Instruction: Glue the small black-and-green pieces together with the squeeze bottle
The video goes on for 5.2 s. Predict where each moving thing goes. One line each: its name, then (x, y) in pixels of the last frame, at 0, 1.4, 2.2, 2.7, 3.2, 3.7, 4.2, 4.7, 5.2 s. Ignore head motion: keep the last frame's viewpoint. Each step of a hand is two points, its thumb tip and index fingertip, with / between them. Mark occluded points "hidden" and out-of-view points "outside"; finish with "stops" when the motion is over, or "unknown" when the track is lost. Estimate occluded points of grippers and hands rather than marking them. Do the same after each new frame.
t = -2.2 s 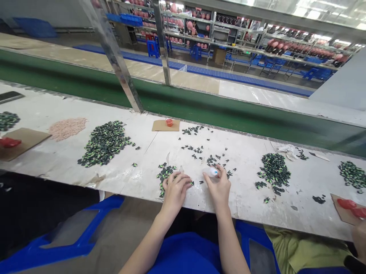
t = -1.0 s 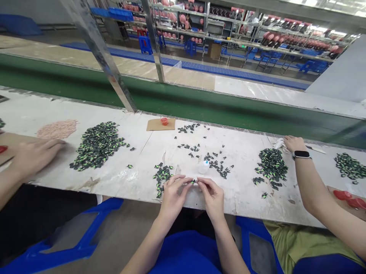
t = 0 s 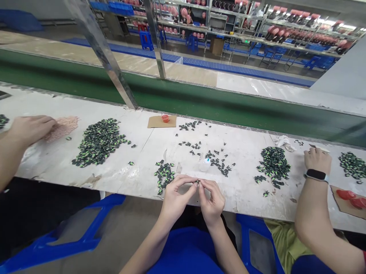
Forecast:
glue squeeze bottle with blue tip: (205, 164) (205, 164) (217, 168) (222, 171) (226, 168) (221, 173) (216, 180) (210, 180) (209, 180)
left hand: (196, 183)/(198, 181) (155, 162)/(161, 162) (189, 180)/(191, 182) (189, 180)/(194, 180) (193, 177)/(197, 177) (194, 178)/(198, 178) (189, 184)/(193, 184) stops
right hand: (201, 185)/(197, 182) (233, 175)/(238, 171) (217, 173)/(219, 169) (229, 171)/(227, 169) (233, 168)/(230, 166) unknown

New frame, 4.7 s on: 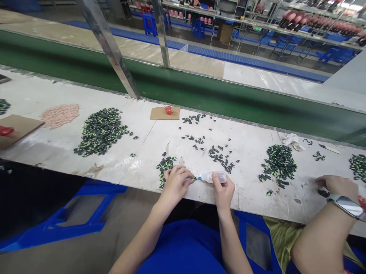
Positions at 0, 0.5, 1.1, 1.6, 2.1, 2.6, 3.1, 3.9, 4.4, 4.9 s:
glue squeeze bottle with blue tip: (213, 177) (213, 177) (223, 178) (202, 172) stops
black-and-green piece: (194, 179) (194, 178) (194, 179) (184, 175) (191, 180) (201, 186) (202, 184) (201, 184) (201, 189) (204, 188)
small black piece: hidden hidden hidden hidden (229, 171) (233, 175) (205, 183) (203, 183) (203, 188) (205, 188)
left hand: (191, 179)/(195, 180) (190, 179)/(195, 180) (189, 179)/(194, 180) (180, 175)/(184, 175) (187, 182)/(190, 180) (197, 186)/(202, 185) (196, 185)/(203, 182) (198, 186)/(203, 182) (199, 189)/(201, 184) (201, 189)/(207, 188)
right hand: (213, 173)/(213, 180) (213, 173)/(213, 180) (222, 174)/(221, 177) (195, 176)/(205, 166) (231, 172)/(230, 173) (234, 179)/(232, 178) (207, 187)/(204, 185) (203, 187)/(202, 182) (204, 191)/(206, 190) (208, 192)/(207, 182)

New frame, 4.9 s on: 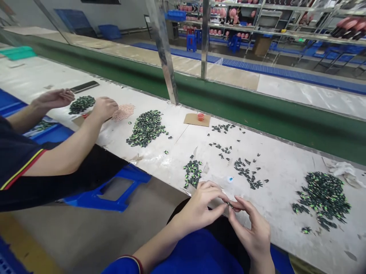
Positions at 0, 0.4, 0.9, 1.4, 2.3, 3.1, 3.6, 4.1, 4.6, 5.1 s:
glue squeeze bottle with blue tip: (227, 182) (227, 182) (227, 182) (234, 192) (243, 201) (243, 201) (248, 195) (238, 190) stops
black-and-green piece: hidden hidden hidden hidden (218, 193) (218, 193) (218, 194) (218, 194) (219, 194) (229, 201)
small black piece: hidden hidden hidden hidden hidden hidden hidden (266, 184) (271, 188) (233, 201)
left hand: (226, 204)/(232, 204) (226, 208)/(231, 209) (183, 157)/(191, 156) (197, 163)/(199, 164) (215, 193)/(217, 191) (216, 192)/(216, 192) (216, 195)/(218, 193) (216, 194)/(218, 196) (215, 195)/(219, 195) (225, 199)/(231, 199)
right hand: (232, 210)/(233, 198) (229, 212)/(230, 206) (259, 198)/(265, 191) (226, 192)/(233, 190) (243, 197)/(243, 204) (242, 196)/(242, 206) (238, 195)/(253, 199) (268, 192)/(263, 184) (271, 188)/(267, 187) (235, 203)/(229, 200)

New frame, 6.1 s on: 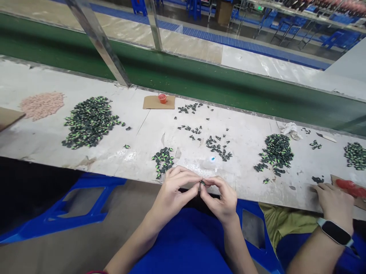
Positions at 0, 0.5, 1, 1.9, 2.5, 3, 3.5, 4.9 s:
glue squeeze bottle with blue tip: (210, 163) (210, 163) (211, 163) (221, 171) (215, 173) (215, 174) (214, 165) (211, 164)
black-and-green piece: (202, 182) (242, 172) hidden hidden hidden hidden hidden hidden
small black piece: (203, 182) (243, 172) hidden hidden hidden hidden hidden hidden
black-and-green piece: hidden hidden hidden (195, 169) (195, 169) (196, 169) (195, 169) (208, 181)
left hand: (199, 183)/(204, 182) (178, 164)/(178, 150) (169, 147)/(178, 150) (192, 170)/(195, 168) (192, 170)/(195, 168) (193, 170)/(194, 169) (193, 171)/(196, 168) (201, 179)/(210, 179)
right hand: (203, 185)/(202, 181) (243, 175)/(243, 174) (205, 168)/(210, 160) (219, 173)/(220, 171) (215, 171)/(216, 179) (216, 170)/(218, 180) (208, 168)/(220, 163) (211, 181)/(207, 179)

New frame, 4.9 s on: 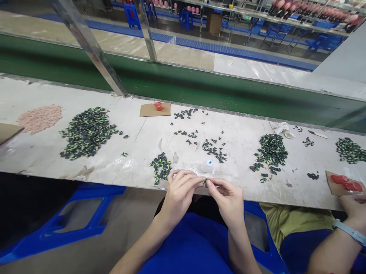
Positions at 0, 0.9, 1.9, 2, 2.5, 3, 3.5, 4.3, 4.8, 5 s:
glue squeeze bottle with blue tip: (208, 165) (208, 165) (208, 165) (208, 165) (217, 170) (211, 171) (209, 171) (219, 165) (212, 170) (212, 170)
left hand: (198, 180)/(206, 180) (202, 186)/(203, 177) (163, 153)/(164, 154) (165, 153)/(167, 155) (191, 168)/(190, 170) (189, 170)/(191, 166) (190, 169)/(191, 167) (189, 169)/(191, 167) (190, 170)/(193, 170) (191, 170)/(194, 170)
right hand: (207, 182)/(204, 181) (206, 188)/(210, 175) (213, 174)/(221, 159) (205, 173)/(211, 162) (214, 171)/(217, 167) (208, 170)/(212, 174) (207, 169)/(211, 176) (216, 169)/(223, 168) (227, 164)/(229, 158) (226, 158)/(228, 158)

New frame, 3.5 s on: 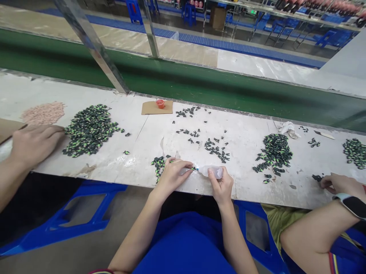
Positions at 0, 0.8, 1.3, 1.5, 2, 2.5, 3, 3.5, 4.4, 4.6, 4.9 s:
glue squeeze bottle with blue tip: (211, 172) (222, 166) (215, 170) (215, 170) (215, 170) (215, 170) (215, 170) (215, 170) (225, 171) (233, 176) (225, 172)
black-and-green piece: (194, 168) (194, 168) (195, 168) (196, 170) (203, 174) (205, 182) (203, 183) (220, 183) hidden hidden hidden
small black piece: hidden hidden hidden hidden (221, 180) (208, 181) (204, 183) (221, 183) hidden hidden hidden
black-and-green piece: hidden hidden hidden hidden hidden hidden hidden hidden (187, 162) (193, 168) (195, 173)
left hand: (192, 169)/(193, 167) (191, 169)/(193, 167) (192, 169)/(195, 169) (193, 169)/(196, 170) (200, 175)/(203, 174) (201, 181)/(208, 181) (199, 183)/(204, 180) (192, 178)/(197, 172) (180, 162)/(189, 162) (192, 169)/(193, 169) (194, 176)/(195, 170)
right hand: (210, 169)/(214, 177) (218, 170)/(226, 169) (229, 164)/(231, 159) (229, 159)/(231, 158) (222, 179)/(221, 176) (210, 184)/(205, 181) (206, 187)/(204, 190) (224, 185)/(221, 185) (220, 175)/(224, 172) (234, 171)/(230, 170) (228, 168)/(224, 172)

